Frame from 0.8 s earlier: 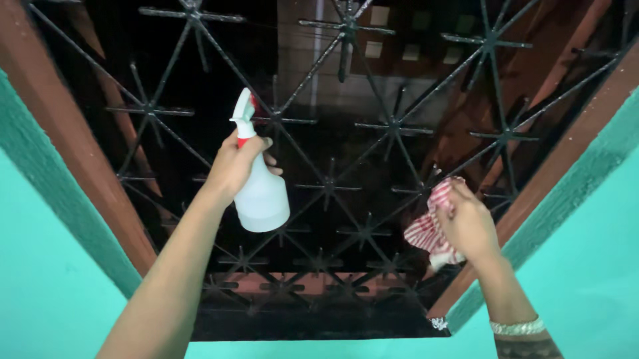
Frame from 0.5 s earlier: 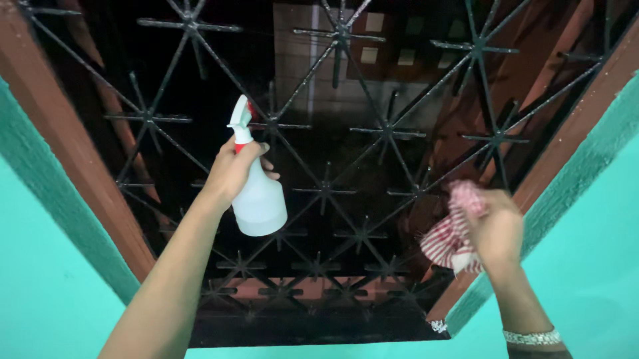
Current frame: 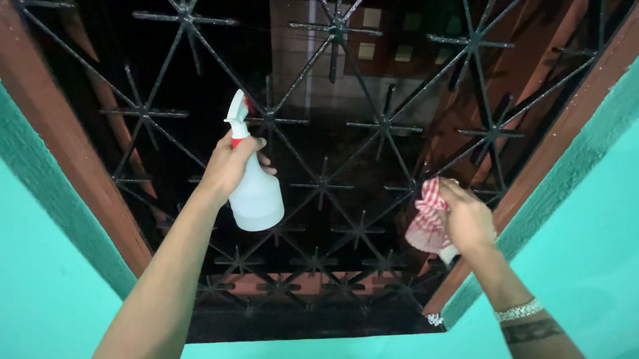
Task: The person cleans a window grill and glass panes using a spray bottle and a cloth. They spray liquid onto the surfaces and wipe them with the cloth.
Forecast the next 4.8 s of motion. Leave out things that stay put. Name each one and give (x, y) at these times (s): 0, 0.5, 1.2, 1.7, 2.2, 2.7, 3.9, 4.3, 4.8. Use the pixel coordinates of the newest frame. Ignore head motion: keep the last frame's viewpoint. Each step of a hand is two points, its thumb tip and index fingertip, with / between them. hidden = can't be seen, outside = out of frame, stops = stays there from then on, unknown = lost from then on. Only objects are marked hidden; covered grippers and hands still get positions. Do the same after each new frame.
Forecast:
red and white checkered cloth: (431, 219) (416, 224) (422, 231) (377, 194) (374, 211) (369, 213) (338, 215) (366, 209) (350, 218)
right hand: (441, 208)/(439, 184) (428, 200)/(433, 182) (441, 234)/(434, 205) (404, 201)/(393, 170) (389, 222)/(401, 183) (385, 204)/(381, 178) (350, 194)/(346, 180) (386, 196)/(382, 176) (358, 209)/(361, 201)

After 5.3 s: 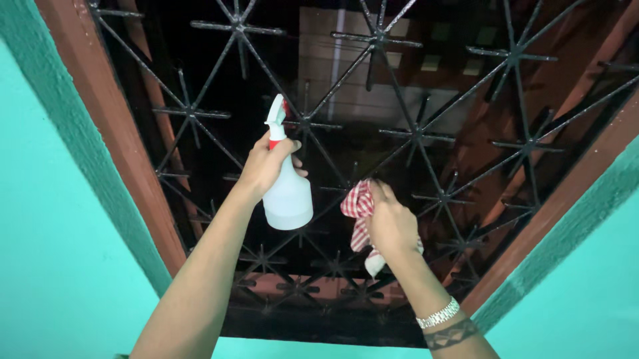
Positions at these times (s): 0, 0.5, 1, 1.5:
red and white checkered cloth: (363, 217) (364, 221) (375, 230) (359, 215)
right hand: (372, 216)/(374, 182) (372, 216)/(372, 183) (382, 226)/(387, 206) (367, 212)/(373, 184)

